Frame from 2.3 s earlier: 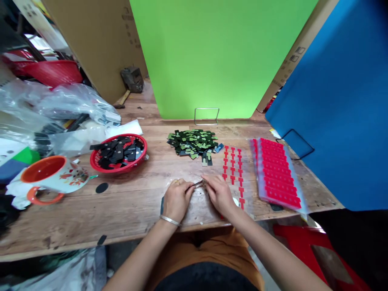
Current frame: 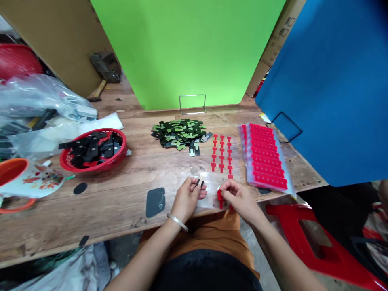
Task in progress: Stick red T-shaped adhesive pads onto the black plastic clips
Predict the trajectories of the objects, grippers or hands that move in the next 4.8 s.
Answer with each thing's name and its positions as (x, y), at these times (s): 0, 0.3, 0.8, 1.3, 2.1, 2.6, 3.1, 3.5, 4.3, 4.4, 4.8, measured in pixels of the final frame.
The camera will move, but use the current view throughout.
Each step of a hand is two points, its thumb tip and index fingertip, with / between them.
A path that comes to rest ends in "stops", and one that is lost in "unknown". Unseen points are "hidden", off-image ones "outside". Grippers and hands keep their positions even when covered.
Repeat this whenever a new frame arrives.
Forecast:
red T-shaped adhesive pad: (220, 196) (208, 188) (203, 185) (202, 185) (200, 185) (201, 183) (202, 184) (203, 185) hidden hidden hidden
right hand: (223, 193)/(222, 192) (208, 189)/(212, 186) (203, 187)/(206, 184) (202, 186)/(206, 184) (203, 187)/(201, 185) (209, 183)/(207, 183) (207, 183)/(207, 182) (208, 182)/(214, 169) (195, 167)/(196, 169) (194, 161)/(196, 162) (190, 156)/(192, 159)

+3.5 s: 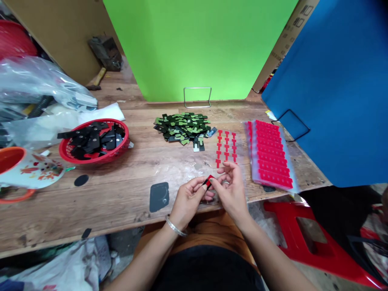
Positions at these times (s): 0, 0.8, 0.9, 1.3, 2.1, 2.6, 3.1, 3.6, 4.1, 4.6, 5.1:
black plastic clip: (196, 145) (196, 145) (196, 145) (194, 145) (181, 170) (184, 177) (184, 176) (210, 182) (215, 185) stops
red T-shaped adhesive pad: hidden (225, 198) (225, 198) (225, 198) (225, 198) (225, 198) (225, 198) (225, 198) (226, 197) (228, 198) (220, 186)
right hand: (215, 179)/(221, 166) (201, 163)/(202, 165) (199, 156)/(201, 158) (195, 151)/(196, 155) (198, 178)/(187, 172) (190, 179)/(183, 175) (191, 182)/(183, 174) (233, 196)/(232, 198) (231, 195)/(226, 197) (236, 197)/(235, 199) (220, 187)/(224, 185)

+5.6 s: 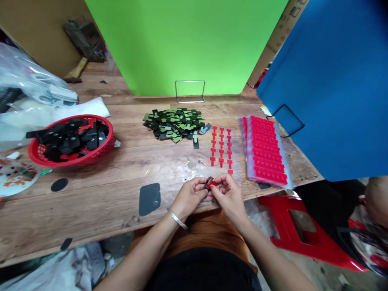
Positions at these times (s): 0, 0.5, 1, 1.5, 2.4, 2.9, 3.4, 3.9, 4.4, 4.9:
black plastic clip: (209, 183) (208, 183) (209, 182) (209, 183) (209, 183) (186, 167) hidden hidden hidden hidden
black plastic clip: (196, 142) (196, 142) (196, 142) (196, 142) (196, 142) (196, 142) (196, 142) (180, 160) (185, 178) (185, 178)
red T-shaped adhesive pad: (212, 184) (211, 184) (212, 183) (210, 182) (210, 181) (186, 166) hidden hidden hidden hidden
left hand: (215, 191)/(211, 183) (215, 191)/(212, 183) (215, 189)/(212, 183) (214, 185)/(212, 183) (214, 186)/(214, 183) (184, 172)/(186, 163) unknown
right hand: (212, 186)/(215, 184) (212, 185)/(215, 184) (212, 185)/(215, 184) (217, 181)/(215, 182) (212, 180)/(216, 171) (207, 161)/(206, 170) (196, 144)/(200, 143) (183, 175)/(178, 174) (195, 187)/(186, 175) (198, 184)/(191, 174)

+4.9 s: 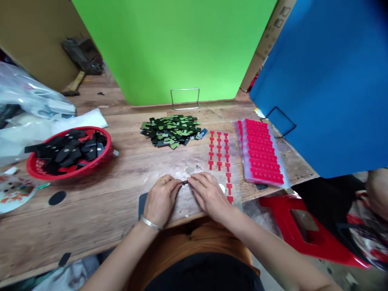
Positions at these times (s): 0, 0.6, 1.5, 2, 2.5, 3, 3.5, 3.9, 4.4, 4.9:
black plastic clip: (184, 183) (224, 188) (221, 188) stops
red T-shaped adhesive pad: (230, 199) (230, 199) (234, 204) (224, 189) (221, 189) (221, 189) stops
left hand: (182, 185)/(184, 183) (226, 192)/(223, 193) (224, 189)/(221, 190) (225, 195)/(222, 186) (225, 195)/(222, 186) (226, 194)/(222, 185) (225, 191)/(223, 185) stops
right hand: (197, 189)/(190, 179) (235, 199)/(235, 200) (244, 201)/(244, 204) (224, 189)/(228, 189) (223, 189)/(225, 188) (223, 190)/(225, 189) (223, 191)/(223, 190) (228, 187)/(226, 188) (226, 184)/(226, 186) (224, 184)/(229, 175)

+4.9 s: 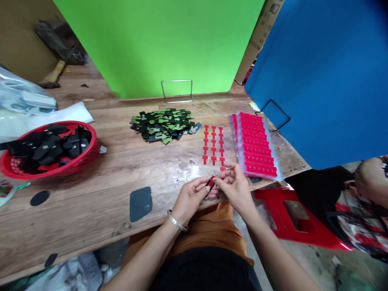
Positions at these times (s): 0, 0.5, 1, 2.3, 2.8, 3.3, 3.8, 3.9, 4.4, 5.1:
black plastic clip: (210, 183) (199, 177) hidden hidden hidden hidden hidden hidden hidden hidden
black plastic clip: hidden hidden (177, 137) (210, 178) (209, 177) stops
red T-shaped adhesive pad: (212, 182) (199, 176) hidden hidden hidden hidden hidden hidden hidden hidden
red T-shaped adhesive pad: (225, 183) (225, 183) (225, 183) (225, 183) (224, 184) (226, 186) (219, 176) (216, 175) (210, 175) (210, 174)
left hand: (215, 187)/(215, 180) (196, 180)/(198, 175) (69, 164)/(56, 148) (212, 182)/(208, 182) (214, 176)/(210, 176) (211, 176)/(209, 176) (211, 182)/(210, 175) stops
right hand: (216, 179)/(221, 170) (208, 174)/(204, 182) (182, 138)/(176, 134) (230, 184)/(227, 185) (225, 182)/(222, 180) (230, 184)/(229, 186) (219, 178)/(223, 176) (214, 178)/(218, 176) (212, 176)/(215, 175) (211, 176)/(214, 175)

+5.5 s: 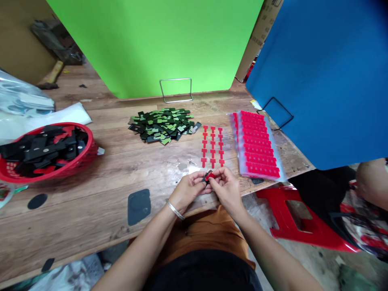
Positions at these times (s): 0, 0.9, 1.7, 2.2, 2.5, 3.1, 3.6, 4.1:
black plastic clip: (207, 175) (208, 176) (208, 176) (202, 181) (94, 148) hidden hidden hidden
black plastic clip: (196, 127) (196, 127) (196, 127) (196, 127) (196, 127) (196, 127) (180, 137) (161, 150)
red T-shaped adhesive pad: (210, 176) (209, 175) (209, 175) (146, 159) (95, 146) hidden hidden hidden
left hand: (213, 183)/(213, 175) (213, 180)/(212, 176) (212, 181)/(212, 175) (208, 184)/(209, 184) (90, 154)/(92, 145) (178, 210)/(184, 195) (197, 224)/(202, 203) (196, 223)/(203, 205)
right hand: (211, 178)/(213, 176) (214, 174)/(213, 175) (213, 172)/(218, 164) (206, 177)/(206, 185) (194, 160)/(192, 160) (196, 142)/(197, 138) (177, 138)/(178, 125) (161, 154)/(160, 144)

